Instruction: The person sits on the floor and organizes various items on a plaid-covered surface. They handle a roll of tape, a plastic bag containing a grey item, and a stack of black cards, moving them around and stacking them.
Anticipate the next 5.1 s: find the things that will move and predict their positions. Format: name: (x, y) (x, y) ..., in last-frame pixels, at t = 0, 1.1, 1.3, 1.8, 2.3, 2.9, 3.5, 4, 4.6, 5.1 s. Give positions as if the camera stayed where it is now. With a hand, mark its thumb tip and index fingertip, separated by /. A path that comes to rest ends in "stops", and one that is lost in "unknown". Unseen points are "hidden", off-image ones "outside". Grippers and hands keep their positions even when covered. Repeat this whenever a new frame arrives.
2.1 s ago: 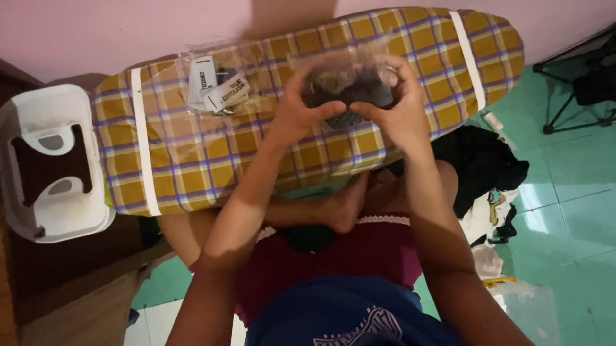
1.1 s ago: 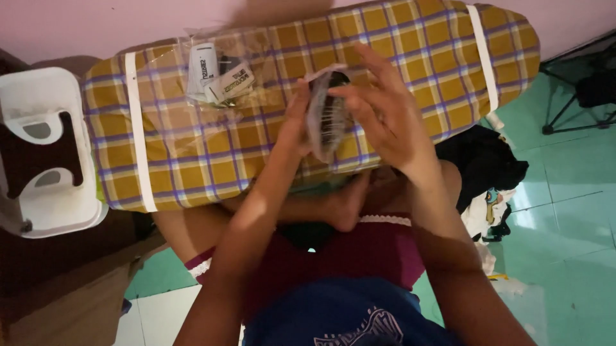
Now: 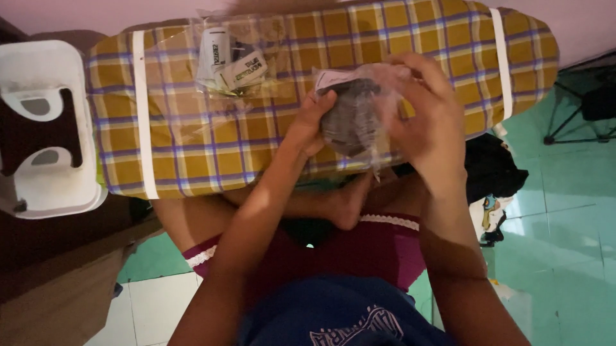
grey item in clear plastic bag: (354, 115) (342, 107) (342, 101) (334, 109) stops
left hand: (335, 93)/(345, 89) (320, 77)/(339, 83) (309, 80)/(320, 65) (304, 134)/(315, 96) (302, 143)/(312, 138) (300, 162)/(303, 161) (295, 150)/(291, 134) (306, 159)/(308, 155) (306, 133)/(302, 133) (309, 120)/(303, 125)
right hand: (370, 99)/(377, 73) (408, 113)/(399, 53) (313, 162)/(361, 57) (371, 122)/(349, 93) (352, 162)/(350, 160) (356, 172)/(352, 165) (330, 193)/(333, 167) (356, 173)/(355, 169) (369, 137)/(368, 140) (359, 129)/(362, 127)

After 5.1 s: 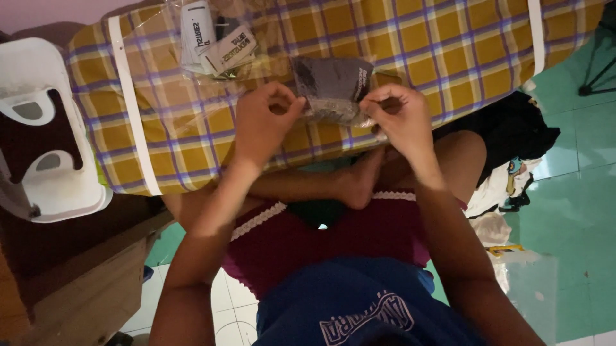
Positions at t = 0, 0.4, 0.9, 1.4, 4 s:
grey item in clear plastic bag: (333, 87) (334, 82) (335, 78) (333, 65) (345, 44)
left hand: (304, 100)/(298, 106) (343, 123)/(348, 112) (336, 112)/(344, 96) (333, 86)/(345, 76) outside
right hand: (361, 104)/(365, 101) (359, 104)/(364, 97) (389, 88)/(388, 90) (390, 93)/(391, 97) (323, 129)/(325, 99)

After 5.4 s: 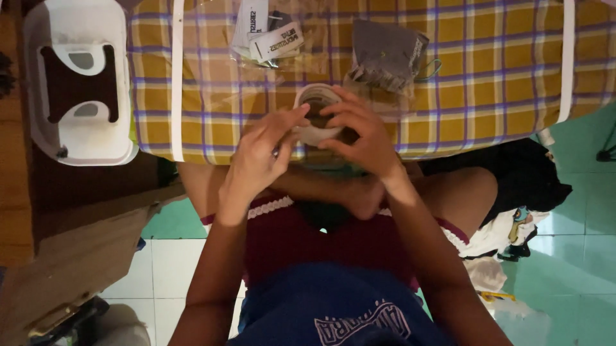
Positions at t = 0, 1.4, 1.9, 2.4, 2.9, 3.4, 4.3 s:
roll of clear tape: (319, 113) (321, 112) (319, 113) (317, 115) (317, 115) (315, 113) (172, 92)
left hand: (296, 132)/(306, 109) (279, 129)/(274, 118) (294, 147)/(290, 137) (310, 165)/(302, 132) (341, 174)/(314, 123) (337, 151)/(342, 132) (203, 115)/(180, 99)
right hand: (315, 145)/(327, 132) (322, 139)/(332, 128) (315, 145)/(325, 129) (318, 167)/(326, 150) (363, 167)/(358, 164) (393, 156)/(408, 151) (407, 113)/(412, 106)

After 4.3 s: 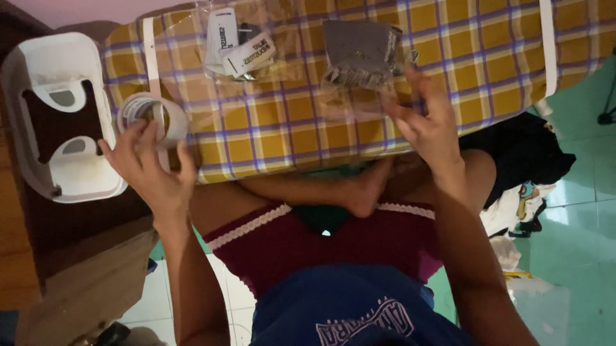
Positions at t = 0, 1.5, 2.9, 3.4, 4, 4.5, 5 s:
grey item in clear plastic bag: (360, 55) (360, 93) (348, 91) (344, 92) (346, 91) (346, 92) (361, 91)
left hand: (184, 141)/(159, 129) (333, 128)/(328, 123) (336, 95)/(317, 89) (335, 95)/(316, 88) (333, 96)/(314, 87) (333, 95)/(317, 87) (333, 98)/(333, 95)
right hand: (388, 110)/(391, 103) (388, 117)/(392, 120) (356, 106)/(355, 105) (350, 95)/(350, 92) (354, 90)/(358, 79) (358, 90)/(363, 80) (365, 124)/(366, 95)

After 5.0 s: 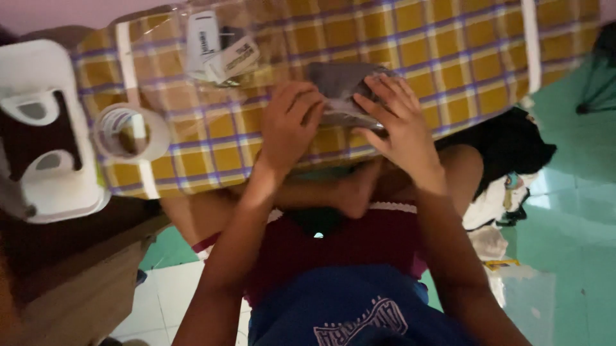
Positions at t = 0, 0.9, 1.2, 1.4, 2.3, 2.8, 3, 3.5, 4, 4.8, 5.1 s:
grey item in clear plastic bag: (348, 91) (371, 100) (367, 106) (379, 107) (461, 33) (486, 0) (489, 13) stops
clear bag of printed tags: (223, 48) (223, 48) (223, 48) (223, 48) (223, 48) (223, 48) (223, 48) (223, 48) (223, 48) (318, 29) (331, 40)
empty clear plastic bag: (180, 79) (180, 79) (180, 79) (180, 79) (180, 79) (180, 79) (180, 79) (180, 79) (180, 79) (250, 105) (276, 109)
left hand: (319, 99)/(320, 96) (360, 104)/(358, 78) (345, 92)/(338, 88) (356, 107)/(351, 88) (314, 105)/(311, 94) (311, 103)/(309, 96) (309, 102)/(309, 94) (313, 96)/(311, 91) (287, 117)/(288, 114) (286, 164)/(274, 138) (272, 189)/(262, 128)
right hand: (354, 124)/(353, 94) (390, 134)/(407, 108) (414, 146)/(424, 82) (393, 120)/(432, 72) (455, 71)/outside (450, 42)/outside (435, 103)/(444, 110) (302, 161)/(302, 166) (259, 117)/(237, 113) (357, 60)/(332, 29) (330, 149)/(314, 114)

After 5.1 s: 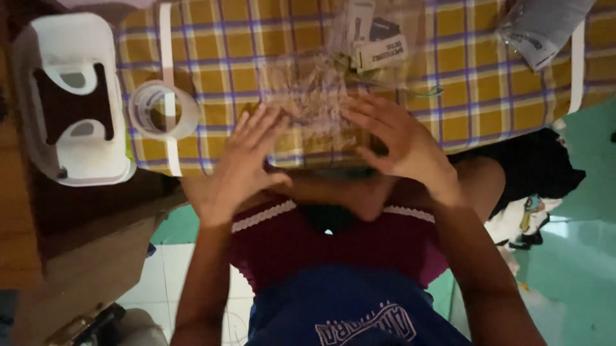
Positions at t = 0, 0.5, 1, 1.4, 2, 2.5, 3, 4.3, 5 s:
empty clear plastic bag: (306, 104) (307, 123) (303, 114) (293, 113) (291, 112) (293, 113) (300, 114) stops
left hand: (292, 182)/(291, 120) (281, 161)/(281, 158) (268, 126)/(263, 119) (257, 119)/(247, 105) (275, 138)/(276, 103) (280, 134)/(269, 95) (281, 132)/(268, 94) (282, 135)/(267, 95) (279, 132)/(269, 103)
right hand: (355, 149)/(345, 112) (356, 151)/(342, 150) (334, 107)/(339, 105) (330, 107)/(335, 97) (274, 139)/(281, 84) (281, 150)/(298, 89) (298, 140)/(316, 89) stops

